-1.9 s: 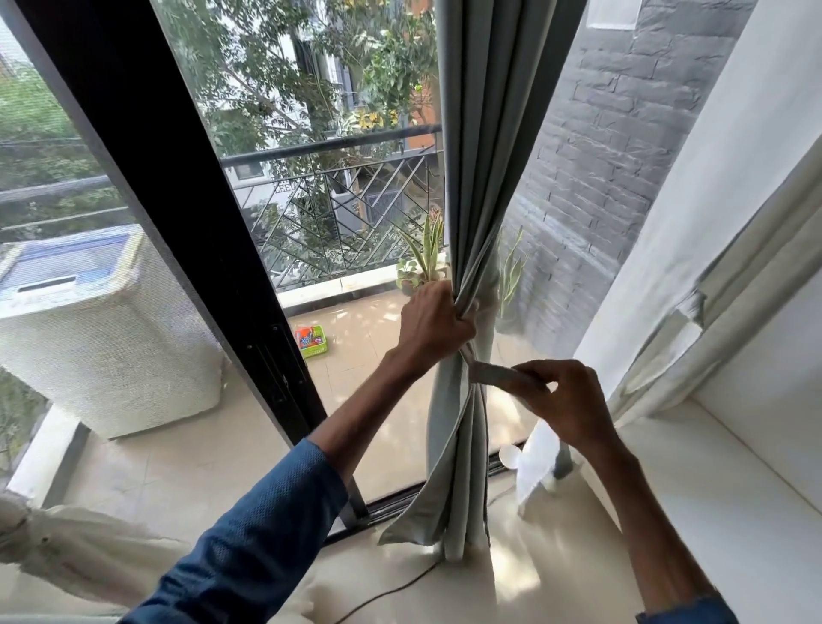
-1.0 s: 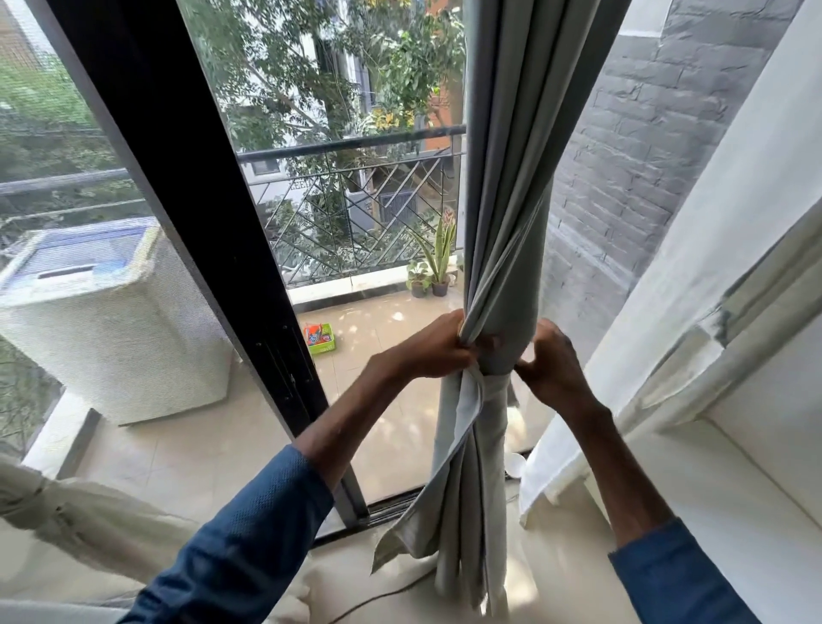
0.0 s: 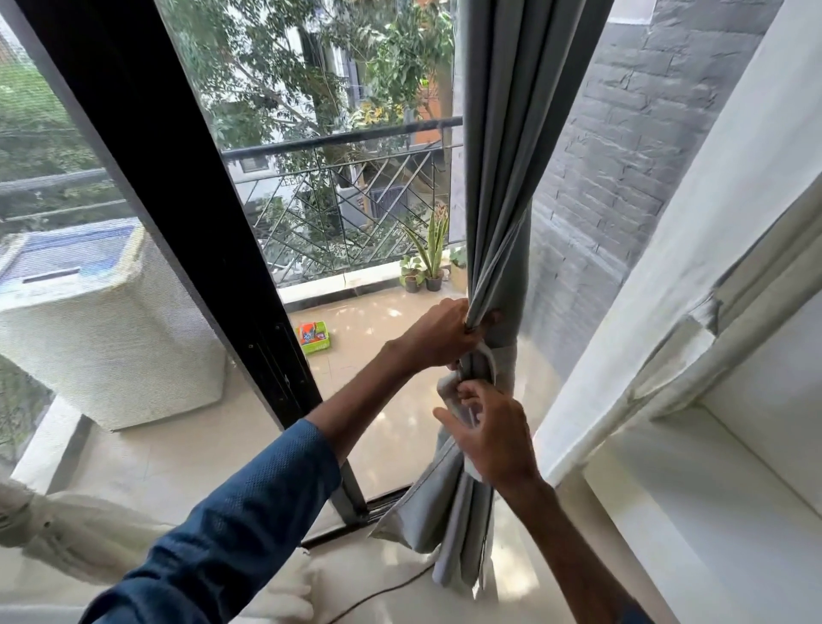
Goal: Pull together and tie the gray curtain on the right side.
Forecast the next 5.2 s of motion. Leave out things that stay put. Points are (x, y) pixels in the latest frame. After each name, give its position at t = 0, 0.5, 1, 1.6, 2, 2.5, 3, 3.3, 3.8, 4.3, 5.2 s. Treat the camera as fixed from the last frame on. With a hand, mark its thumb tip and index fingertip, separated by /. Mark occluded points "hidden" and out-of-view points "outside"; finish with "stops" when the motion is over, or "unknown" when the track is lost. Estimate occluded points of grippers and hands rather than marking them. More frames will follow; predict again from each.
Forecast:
gray curtain: (498, 264) (477, 263) (487, 264) (489, 265) (484, 267) (481, 265) (491, 276) (490, 274) (494, 276) (476, 271) (477, 277)
gray fabric tieback: (456, 386) (466, 379) (498, 370) (485, 362) (471, 373) (465, 380) (474, 388) (478, 390) (487, 382) (477, 359) (481, 366)
left hand: (493, 318)/(474, 329) (476, 315)/(454, 319) (485, 332)/(465, 335) (484, 331)/(465, 344) (475, 335)/(455, 342) (465, 339)/(452, 347) (468, 350)/(466, 353) (464, 354)/(466, 350) (477, 346)/(466, 354) (465, 325)/(454, 336) (468, 329)/(456, 339)
right hand: (433, 410)/(454, 395) (473, 398)/(482, 398) (545, 357)/(551, 370) (516, 350)/(503, 336) (503, 346)/(494, 328) (498, 351)/(477, 335) (513, 354)/(502, 373) (510, 356)/(499, 363) (510, 360)/(504, 359) (501, 357)/(490, 337) (493, 372)/(489, 364)

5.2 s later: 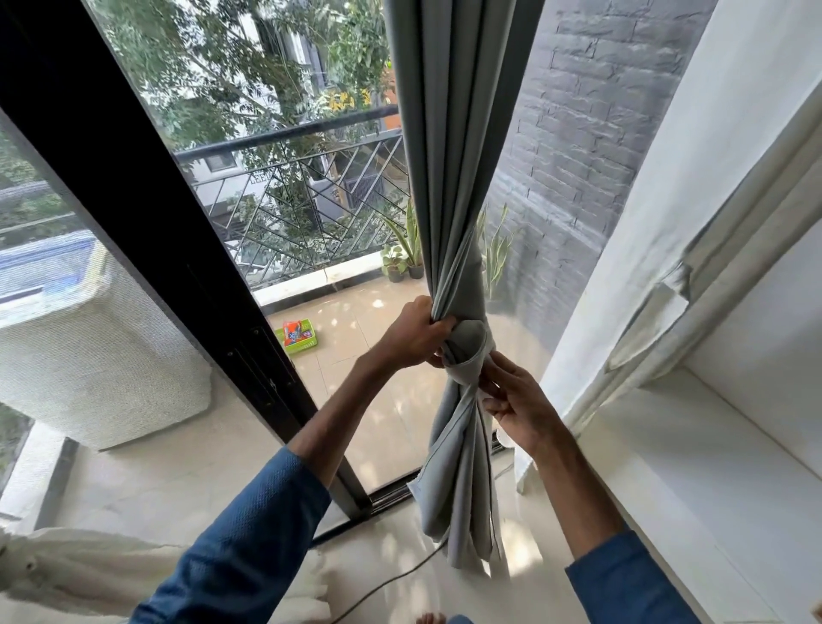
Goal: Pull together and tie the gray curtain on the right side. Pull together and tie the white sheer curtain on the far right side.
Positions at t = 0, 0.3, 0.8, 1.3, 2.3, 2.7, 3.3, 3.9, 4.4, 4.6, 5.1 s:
gray curtain: (456, 264) (462, 260) (473, 262) (468, 271) hidden hidden hidden hidden hidden hidden hidden
gray fabric tieback: (467, 354) (473, 358) (479, 365) (482, 374) (474, 354) (474, 354) hidden hidden hidden hidden hidden
left hand: (452, 318)/(440, 328) (454, 323)/(444, 338) (470, 330)/(453, 343) (476, 330)/(448, 353) (543, 390)/(575, 384) (620, 327)/(641, 319) (785, 140)/(787, 103) unknown
right hand: (481, 359)/(475, 351) (487, 356)/(476, 352) (481, 372)/(478, 367) (491, 403)/(490, 403) (601, 403)/(599, 395) (687, 336)/(683, 328) (816, 160)/(811, 155) outside unknown

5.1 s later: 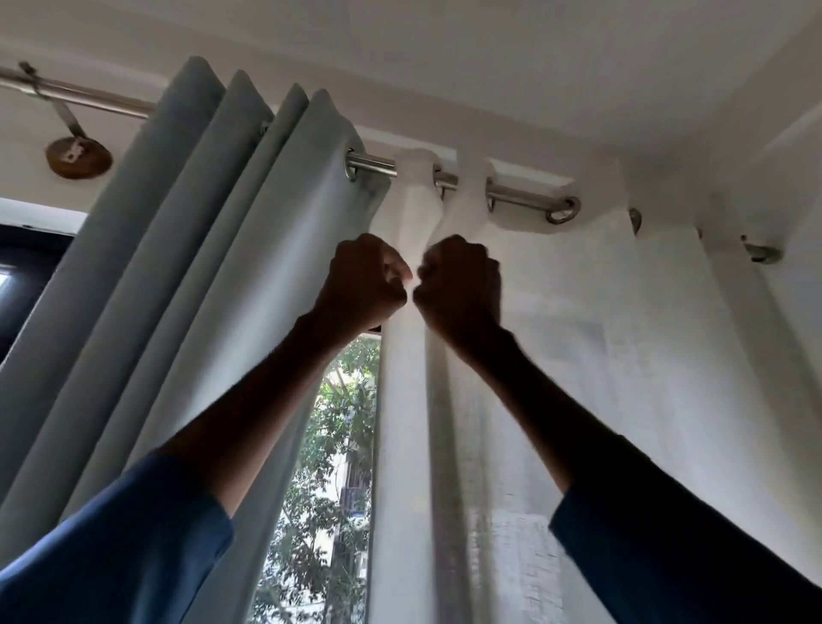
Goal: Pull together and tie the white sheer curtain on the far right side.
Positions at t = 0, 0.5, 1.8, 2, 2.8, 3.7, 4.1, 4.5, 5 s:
white sheer curtain: (514, 386) (553, 393) (564, 408) (560, 409) (563, 416) (562, 416) (559, 420) (538, 420) (539, 416)
left hand: (396, 281)/(408, 283) (470, 286)/(455, 320) (440, 374)/(468, 369) (447, 370)/(457, 362) (474, 366)/(466, 396) (496, 377)/(484, 329) (487, 381)/(498, 384) (455, 389)/(474, 390) (476, 374)/(467, 412)
right hand: (425, 271)/(430, 276) (469, 328)/(468, 326) (555, 323)/(574, 349) (473, 312)/(480, 329) (497, 418)/(489, 385) (634, 383)/(674, 387) (546, 358)/(551, 380) (499, 376)/(512, 393) (500, 412)/(506, 439)

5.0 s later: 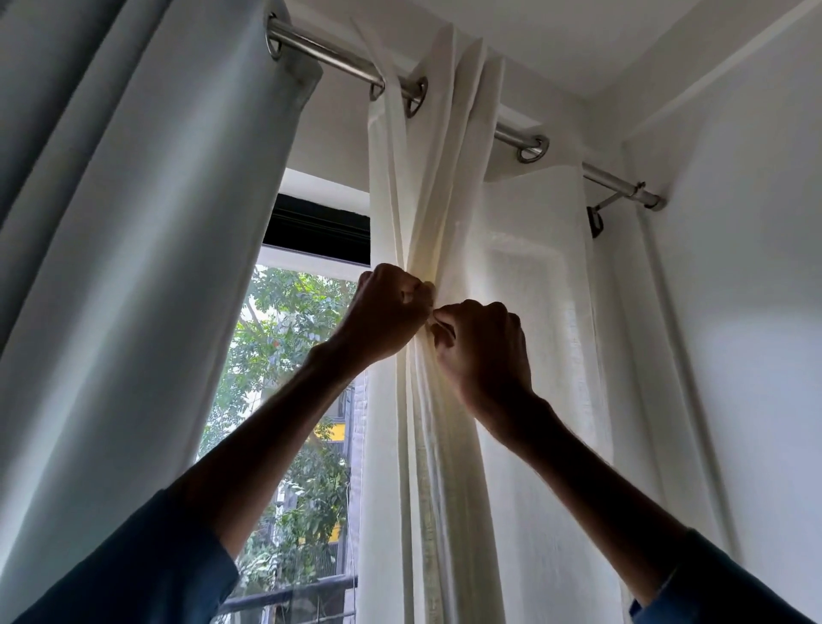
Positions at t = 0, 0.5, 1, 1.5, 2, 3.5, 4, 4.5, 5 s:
white sheer curtain: (469, 335) (473, 340) (470, 344) (461, 350) (393, 362) (428, 450) (431, 494) (431, 565) outside
left hand: (421, 286)/(411, 322) (449, 294)/(418, 316) (406, 295)/(385, 307) (407, 294)/(387, 305) (368, 305)/(363, 311) (429, 382)/(404, 374) (411, 388)/(413, 392) (402, 392)/(408, 400) (409, 575)/(385, 611)
right hand: (442, 323)/(446, 347) (421, 323)/(430, 335) (514, 322)/(524, 313) (539, 335)/(550, 346) (411, 313)/(421, 328) (471, 413)/(469, 399) (444, 401)/(416, 410) (445, 423)/(427, 423) outside/(453, 613)

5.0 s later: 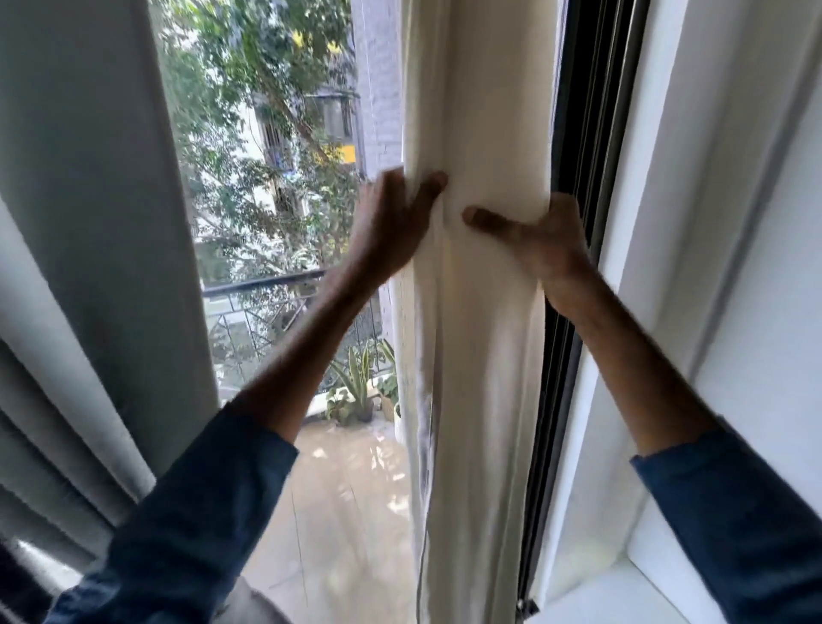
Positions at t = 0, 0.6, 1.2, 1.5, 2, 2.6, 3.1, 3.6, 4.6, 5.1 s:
white sheer curtain: (475, 296) (478, 411) (469, 436) (472, 429) (478, 434) (458, 438) (456, 425) (459, 423) stops
left hand: (443, 173)/(420, 207) (452, 413)/(430, 431) (440, 430)/(414, 446) (454, 416)/(425, 433) (466, 470)/(433, 504) (439, 458)/(427, 478) (430, 445)/(418, 473) (450, 457)/(437, 479) (455, 508)/(436, 499) (417, 508)/(426, 509)
right hand: (468, 220)/(485, 209) (476, 446)/(488, 450) (464, 455)/(479, 445) (480, 437)/(492, 429) (485, 470)/(493, 479) (456, 479)/(460, 494) (468, 465)/(481, 495) (429, 495)/(432, 465) (449, 471)/(457, 500) (456, 471)/(455, 481)

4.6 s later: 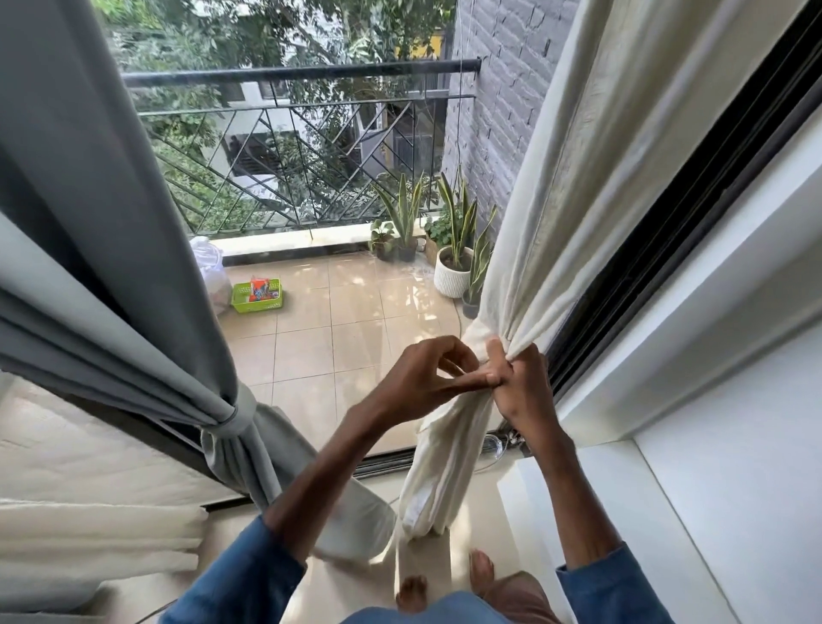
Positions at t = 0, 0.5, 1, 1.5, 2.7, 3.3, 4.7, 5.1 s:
white sheer curtain: (529, 289) (532, 287) (535, 287) (531, 296) (547, 278) (524, 271) (523, 292) (510, 286)
white fabric tieback: (475, 373) (468, 367) (473, 364) (472, 341) (487, 353) (552, 350) (495, 378) (474, 374)
left hand: (494, 383)/(473, 366) (448, 368)/(458, 372) (496, 383)/(486, 350) (485, 332)/(466, 357) (462, 344)/(474, 351) (515, 342)/(538, 339) (476, 374)/(480, 370) (467, 366)/(463, 376)
right hand: (496, 340)/(497, 373) (504, 342)/(499, 351) (498, 343)/(484, 341) (453, 375)/(463, 378) (480, 366)/(483, 361) (511, 358)/(515, 330) (468, 386)/(501, 356) (467, 384)/(461, 382)

